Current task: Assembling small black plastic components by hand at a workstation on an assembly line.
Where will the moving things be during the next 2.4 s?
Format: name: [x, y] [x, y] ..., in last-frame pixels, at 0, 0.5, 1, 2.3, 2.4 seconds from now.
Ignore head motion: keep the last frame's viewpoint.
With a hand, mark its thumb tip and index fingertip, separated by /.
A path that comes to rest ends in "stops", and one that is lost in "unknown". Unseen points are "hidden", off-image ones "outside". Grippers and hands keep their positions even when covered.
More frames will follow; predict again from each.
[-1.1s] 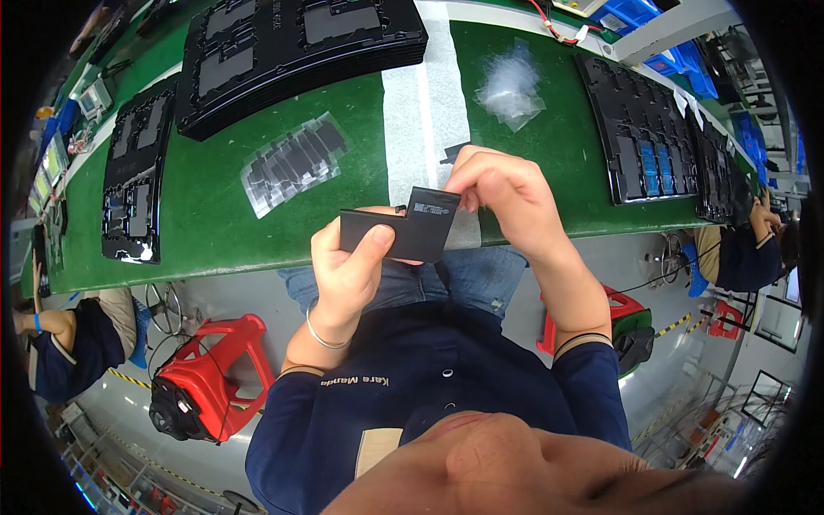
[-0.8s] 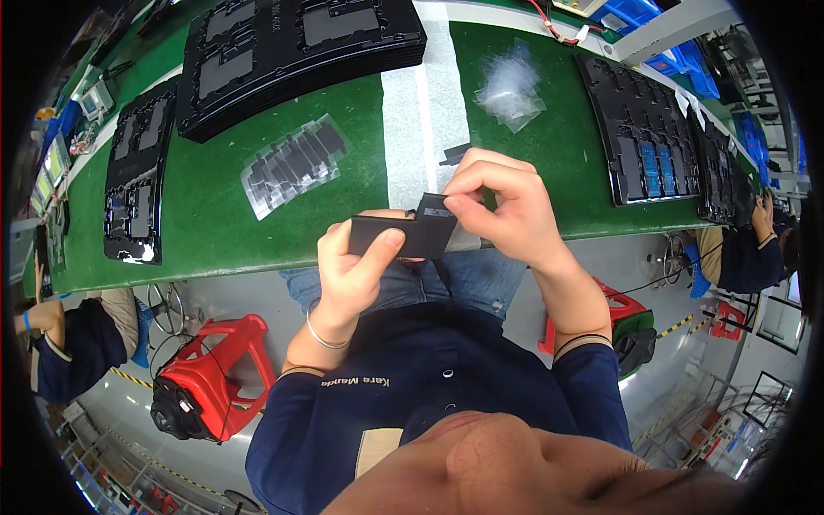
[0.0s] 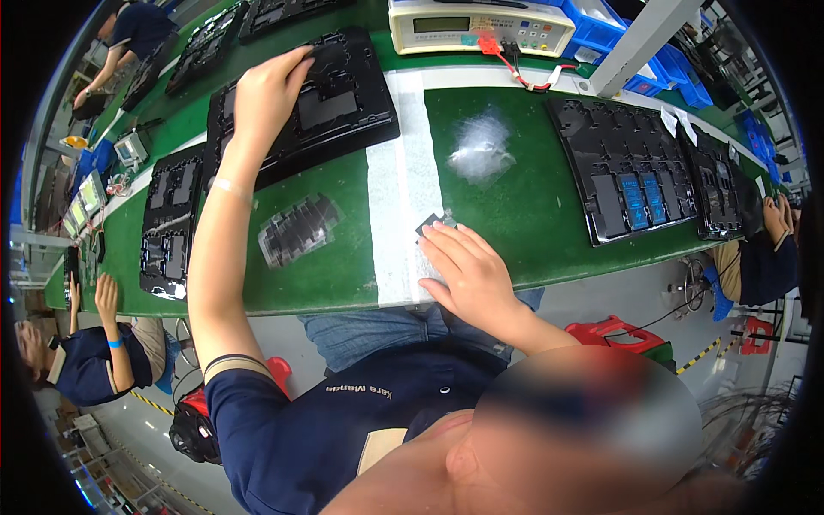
small black adhesive strip on clear backing: [429, 227] [413, 279] [413, 264] [401, 211] [401, 211]
left hand: [310, 61]/[309, 49] [337, 87]/[332, 57] [350, 88]/[341, 57] [366, 195]/[361, 162] [350, 172]/[345, 147]
right hand: [426, 285]/[427, 242] [433, 304]/[423, 294] [436, 286]/[429, 282] [467, 144]/[467, 107] [467, 143]/[467, 107]

